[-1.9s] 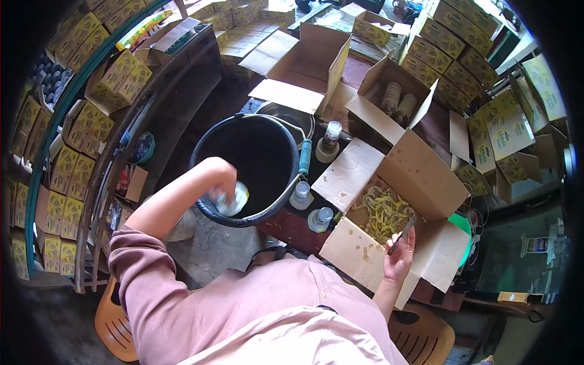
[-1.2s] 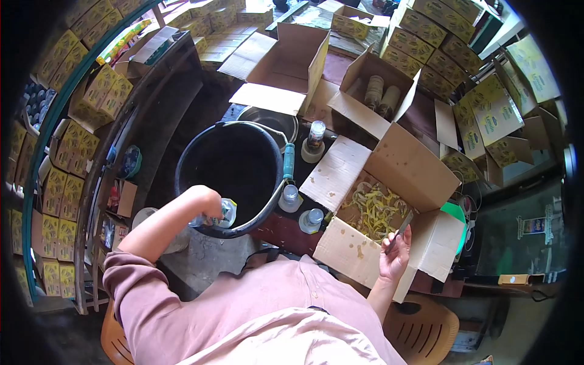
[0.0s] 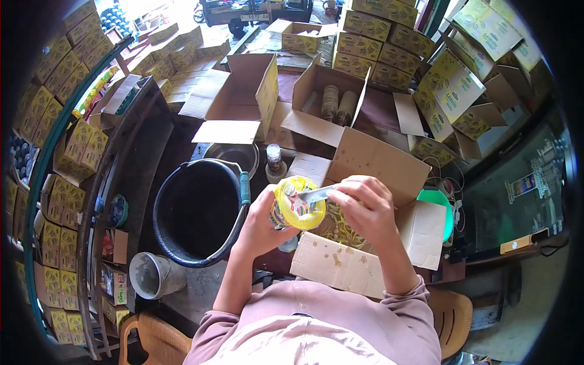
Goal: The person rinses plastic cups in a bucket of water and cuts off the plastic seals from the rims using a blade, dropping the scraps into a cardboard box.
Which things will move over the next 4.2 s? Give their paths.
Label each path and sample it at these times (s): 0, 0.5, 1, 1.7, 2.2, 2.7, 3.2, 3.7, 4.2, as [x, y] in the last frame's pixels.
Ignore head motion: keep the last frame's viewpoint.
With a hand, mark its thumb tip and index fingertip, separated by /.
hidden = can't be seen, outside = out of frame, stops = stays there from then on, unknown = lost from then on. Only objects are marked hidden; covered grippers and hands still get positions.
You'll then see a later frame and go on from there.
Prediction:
clear plastic cup with yellow rim: [297, 203] [307, 206] [307, 206] [313, 212] [322, 217] [318, 218] [318, 203] [325, 211] [333, 226]
flat metal blade: [317, 194] [321, 195] [318, 197] [327, 201] [341, 197] [337, 203] [339, 194] [342, 201] [349, 207]
left hand: [300, 222]/[290, 192] [310, 224]/[298, 191] [312, 226]/[301, 194] [314, 241]/[316, 204] [313, 253]/[325, 212] [302, 251]/[331, 232] [327, 224]/[314, 188] [328, 229]/[314, 194] [331, 251]/[333, 209]
right hand: [339, 204]/[334, 195] [339, 205]/[336, 195] [333, 206]/[328, 196] [335, 196]/[337, 172] [346, 200]/[350, 179] [340, 214]/[338, 205] [346, 201]/[346, 196] [350, 210]/[348, 203] [350, 214]/[351, 194]

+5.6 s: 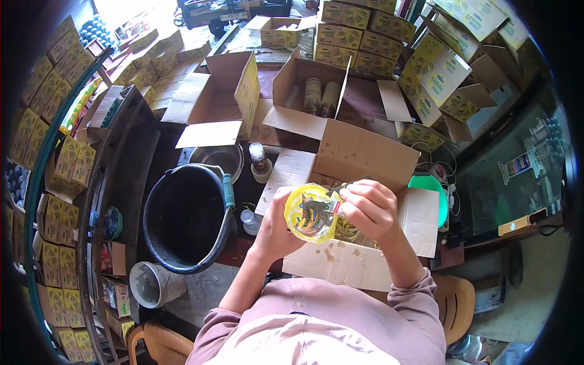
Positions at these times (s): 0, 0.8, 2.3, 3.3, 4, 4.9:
clear plastic cup with yellow rim: [310, 214] [325, 220] [347, 219] [346, 218] [354, 223] [318, 206]
flat metal blade: [327, 201] [339, 201] [360, 207] [365, 191] [362, 191] [355, 203]
left hand: [321, 227]/[300, 190] [321, 248]/[334, 214] [339, 246]/[351, 216] [330, 239]/[353, 237] [330, 222]/[362, 244] [318, 231]/[319, 200]
right hand: [341, 205]/[347, 206] [342, 212]/[350, 211] [366, 214]/[372, 212] [363, 209]/[369, 206] [362, 211]/[368, 207] [368, 220]/[362, 215]

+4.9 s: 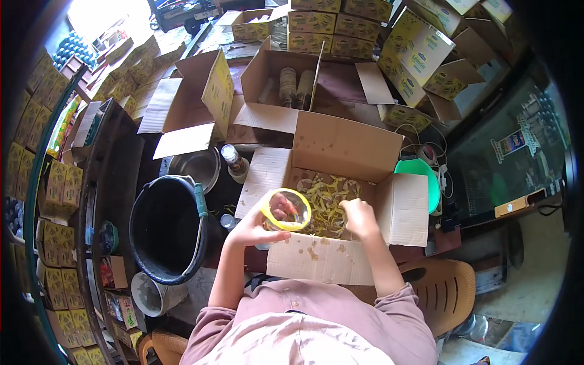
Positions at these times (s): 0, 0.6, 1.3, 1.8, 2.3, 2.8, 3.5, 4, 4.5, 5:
clear plastic cup with yellow rim: [286, 211] [286, 218] [291, 222] [293, 224] [293, 217] [302, 212] [308, 210] [305, 212] [304, 221] [302, 225]
flat metal blade: [321, 207] [314, 218] [297, 214] [298, 215] [300, 212] [308, 207] [312, 206] [307, 205] [327, 206] [321, 213]
left hand: [287, 237]/[287, 204] [295, 236]/[275, 198] [296, 247]/[282, 202] [296, 248]/[286, 202] [299, 243]/[292, 198] [306, 238]/[304, 195] [310, 235]/[312, 199] [311, 243]/[313, 195] [310, 253]/[314, 206] [307, 256]/[313, 209]
right hand: [350, 214]/[344, 209] [335, 222]/[329, 214] [318, 221]/[310, 212] [318, 219]/[310, 212] [316, 215]/[310, 210] [320, 213]/[315, 206] [324, 210]/[318, 205] [325, 211]/[318, 203] [331, 205]/[332, 200] [333, 212]/[332, 209]

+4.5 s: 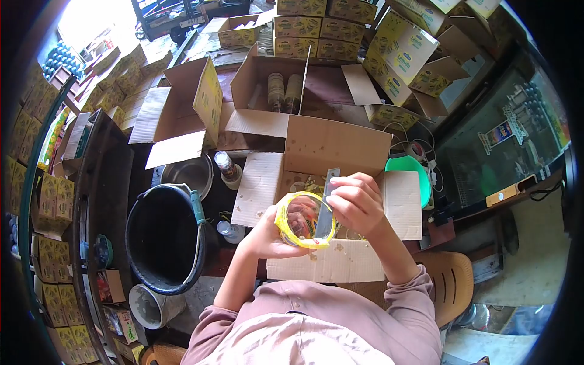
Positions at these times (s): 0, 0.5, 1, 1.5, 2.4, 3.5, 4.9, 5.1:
clear plastic cup with yellow rim: [305, 221] [303, 225] [317, 236] [296, 234] [283, 238] [272, 207] [299, 220] [297, 218]
flat metal blade: [327, 204] [321, 211] [321, 209] hidden hidden hidden [310, 195] [316, 191]
left hand: [312, 252]/[314, 206] [310, 254]/[312, 208] [314, 263]/[327, 230] [303, 260]/[311, 219] [292, 260]/[288, 215] [282, 230]/[253, 191] [301, 244]/[286, 197] [302, 241]/[287, 194]
right hand: [330, 203]/[331, 199] [332, 210]/[331, 207] [333, 210]/[331, 204] [345, 196]/[333, 183] [342, 209]/[335, 198] [339, 213]/[330, 202] [329, 195]/[321, 184] [338, 194]/[334, 191]

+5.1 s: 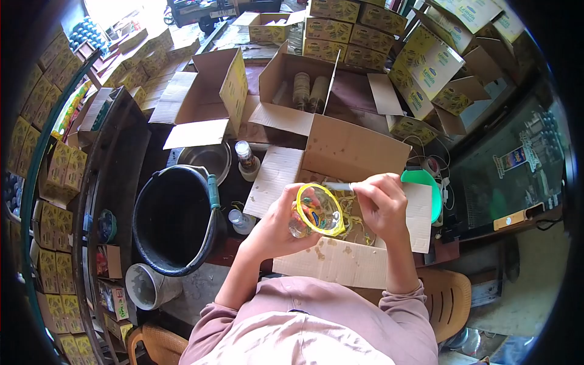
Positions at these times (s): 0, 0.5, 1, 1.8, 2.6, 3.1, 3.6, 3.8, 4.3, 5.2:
clear plastic cup with yellow rim: [317, 211] [320, 213] [326, 218] [328, 225] [330, 230] [315, 222] [308, 202] [305, 208] [316, 215] [314, 221]
flat metal blade: [339, 187] [340, 217] [332, 213] [330, 214] [338, 216] [341, 211] [344, 207] [327, 213] [329, 210] [326, 220]
left hand: [318, 235]/[311, 186] [320, 234]/[313, 189] [327, 240]/[320, 195] [328, 252]/[328, 200] [331, 253]/[330, 201] [325, 249]/[315, 194] [313, 224]/[294, 184] [312, 226]/[293, 187] [320, 237]/[306, 198] [321, 244]/[310, 204]
right hand: [359, 193]/[356, 189] [358, 222]/[357, 216] [352, 217]/[352, 216] [349, 217]/[347, 210] [359, 218]/[358, 214] [355, 212]/[344, 201] [362, 209]/[355, 203] [352, 220]/[343, 208] [341, 218]/[333, 209] [339, 222]/[329, 214]

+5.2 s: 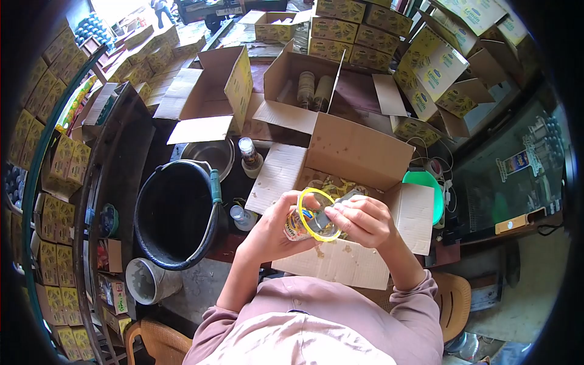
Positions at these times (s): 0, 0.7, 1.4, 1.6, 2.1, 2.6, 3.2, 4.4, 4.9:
clear plastic cup with yellow rim: [314, 216] [313, 219] [323, 225] [325, 227] [299, 221] [268, 216] [264, 217] [263, 204] [297, 204]
flat metal blade: [327, 216] [326, 219] [324, 219] [323, 216] [343, 210] [352, 207] [351, 206] [340, 195] [331, 200]
left hand: [321, 240]/[311, 200] [319, 246]/[309, 201] [322, 255]/[322, 203] [318, 260]/[326, 208] [299, 250]/[300, 206] [275, 245]/[268, 204] [272, 245]/[263, 205] [281, 223]/[250, 191] [312, 224]/[281, 183]
right hand: [339, 219]/[329, 210] [342, 214]/[334, 201] [340, 215]/[335, 198] [335, 210]/[336, 196] [351, 212]/[337, 203] [355, 214]/[351, 207] [350, 215]/[349, 200] [335, 205]/[341, 193] [327, 211]/[334, 206]

